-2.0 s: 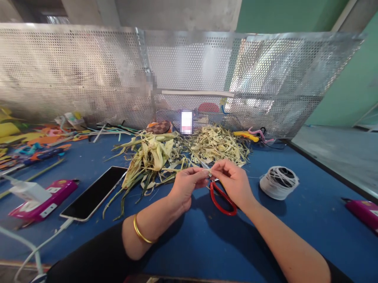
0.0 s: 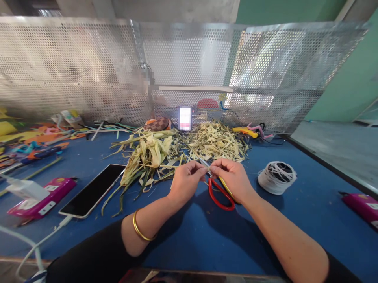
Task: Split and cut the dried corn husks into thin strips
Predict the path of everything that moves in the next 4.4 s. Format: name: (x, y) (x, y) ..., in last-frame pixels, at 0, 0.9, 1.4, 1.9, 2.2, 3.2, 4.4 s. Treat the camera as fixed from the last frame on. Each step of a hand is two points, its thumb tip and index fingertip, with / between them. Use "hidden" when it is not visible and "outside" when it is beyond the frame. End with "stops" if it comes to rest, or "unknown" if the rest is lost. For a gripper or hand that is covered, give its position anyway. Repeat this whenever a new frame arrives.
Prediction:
red and yellow handled scissors: (219, 187) (219, 187) (219, 187) (218, 187) (217, 181) (220, 176) (218, 186)
length of white string: (209, 169) (210, 170) (208, 171) (202, 167) (202, 160) (200, 158) (208, 160)
left hand: (207, 168)/(207, 175) (210, 173)/(212, 173) (208, 172)/(210, 174) (204, 164)/(204, 167) (203, 156)/(202, 160) (201, 154)/(200, 158) (206, 158)/(203, 159)
right hand: (209, 167)/(210, 171) (210, 169)/(211, 172) (209, 168)/(209, 172) (216, 180)/(215, 176) (227, 189)/(219, 173) (213, 185)/(210, 175) (223, 189)/(222, 188)

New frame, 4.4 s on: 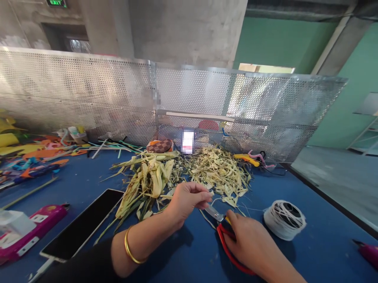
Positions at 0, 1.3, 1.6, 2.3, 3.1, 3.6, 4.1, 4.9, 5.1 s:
red and yellow handled scissors: (225, 230) (227, 248) (227, 248) (227, 248) (227, 248) (229, 252) outside (259, 262) (261, 268)
spool of white string: (284, 220) (284, 220) (284, 220) (284, 220) (275, 218) (280, 219) stops
length of white string: (214, 197) (218, 202) (218, 222) (214, 223) (203, 224) (201, 226) (201, 228) (202, 223) (205, 224)
left hand: (212, 194)/(209, 195) (211, 200)/(209, 207) (222, 216)/(223, 227) (217, 213)/(214, 220) (208, 203)/(205, 207) (205, 203)/(202, 207) (206, 204)/(201, 207) (206, 204)/(202, 207) (212, 209)/(205, 212)
right hand: (229, 230)/(228, 228) (243, 216)/(238, 220) (220, 249)/(215, 252) (200, 206)/(211, 169) (275, 213)/(271, 197) (245, 262)/(229, 232) outside/(268, 277) (260, 256)/(256, 247) (253, 249)/(248, 242)

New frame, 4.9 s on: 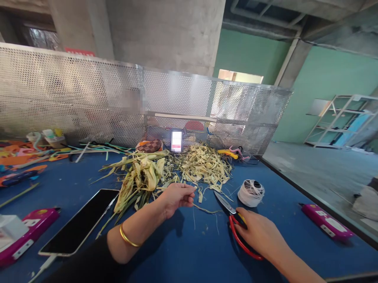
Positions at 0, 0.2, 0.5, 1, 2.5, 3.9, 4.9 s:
length of white string: (194, 204) (197, 202) (194, 199) (197, 195) (193, 194) (209, 183) (210, 217)
folded corn husk strip: hidden hidden hidden hidden hidden (168, 157) (199, 195)
left hand: (197, 189)/(194, 192) (202, 190)/(197, 194) (200, 192)/(193, 197) (188, 188)/(184, 192) (192, 191)/(194, 195) (168, 162)/(167, 163) (202, 194)/(202, 195)
right hand: (239, 222)/(236, 218) (234, 217)/(230, 214) (193, 198)/(192, 201) (210, 198)/(212, 205) (194, 189)/(195, 195) (209, 180)/(210, 184) (202, 189)/(203, 193)

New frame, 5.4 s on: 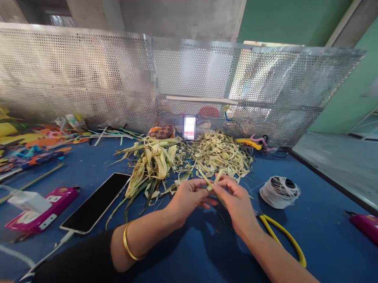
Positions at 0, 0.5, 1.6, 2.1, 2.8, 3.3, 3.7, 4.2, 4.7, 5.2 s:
folded corn husk strip: (210, 186) (210, 186) (213, 196) (217, 185) (213, 188) (214, 188) (213, 187) (207, 189) (208, 193) (205, 191)
left hand: (217, 190)/(218, 186) (217, 189)/(216, 189) (218, 206)/(216, 212) (215, 185)/(215, 184) (220, 193)/(211, 188) (219, 194)/(211, 188) (218, 190)/(214, 188) (212, 191)/(210, 190) (214, 193)/(215, 196) (210, 192)/(211, 198)
right hand: (213, 185)/(214, 190) (211, 185)/(213, 191) (211, 197)/(214, 202) (219, 181)/(221, 189) (215, 185)/(216, 191) (215, 186)/(217, 193) (214, 186)/(215, 192) (215, 190)/(208, 182) (218, 191)/(212, 196) (215, 187)/(210, 191)

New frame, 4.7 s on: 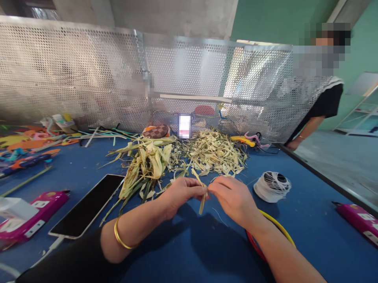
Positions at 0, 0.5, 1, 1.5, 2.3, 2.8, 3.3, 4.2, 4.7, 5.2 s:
length of white string: (217, 213) (217, 215) (217, 213) (215, 212) hidden hidden (201, 178) (205, 186) (209, 189) (212, 177)
folded corn husk strip: (203, 191) (200, 189) (203, 192) (201, 189) (177, 169) (162, 167) (163, 168) (165, 168) (177, 173) (187, 191)
left hand: (209, 191)/(210, 194) (205, 190)/(206, 196) (203, 197)/(203, 201) (207, 190)/(203, 202) (182, 163)/(178, 166) (167, 161)/(163, 162) (167, 161)/(165, 163) (168, 162)/(166, 164) (179, 171)/(179, 174) (192, 185)/(192, 188)
right hand: (213, 188)/(208, 194) (211, 185)/(205, 189) (207, 195)/(208, 201) (212, 191)/(204, 192) (261, 194)/(255, 191) (210, 191)/(206, 190) (200, 180)/(201, 184) (201, 177)/(203, 182) (215, 168)/(219, 171) (230, 158)/(232, 156)

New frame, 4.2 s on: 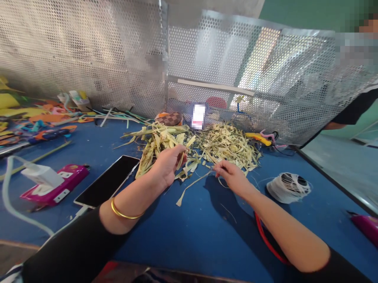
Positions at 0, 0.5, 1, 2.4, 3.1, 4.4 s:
length of white string: (219, 178) (224, 181) (228, 170) (235, 169) (232, 171) (224, 178)
folded corn husk strip: (182, 155) (193, 162) (201, 180) (220, 173) (216, 173) (215, 175)
left hand: (186, 150)/(184, 152) (196, 160)/(196, 163) (206, 176)/(206, 178) (226, 172)/(229, 176) (219, 171)/(219, 179) (221, 172)/(218, 179)
right hand: (215, 169)/(216, 174) (233, 161)/(236, 165) (250, 153)/(252, 151) (247, 159)/(247, 159) (247, 164)/(244, 167) (227, 175)/(228, 183)

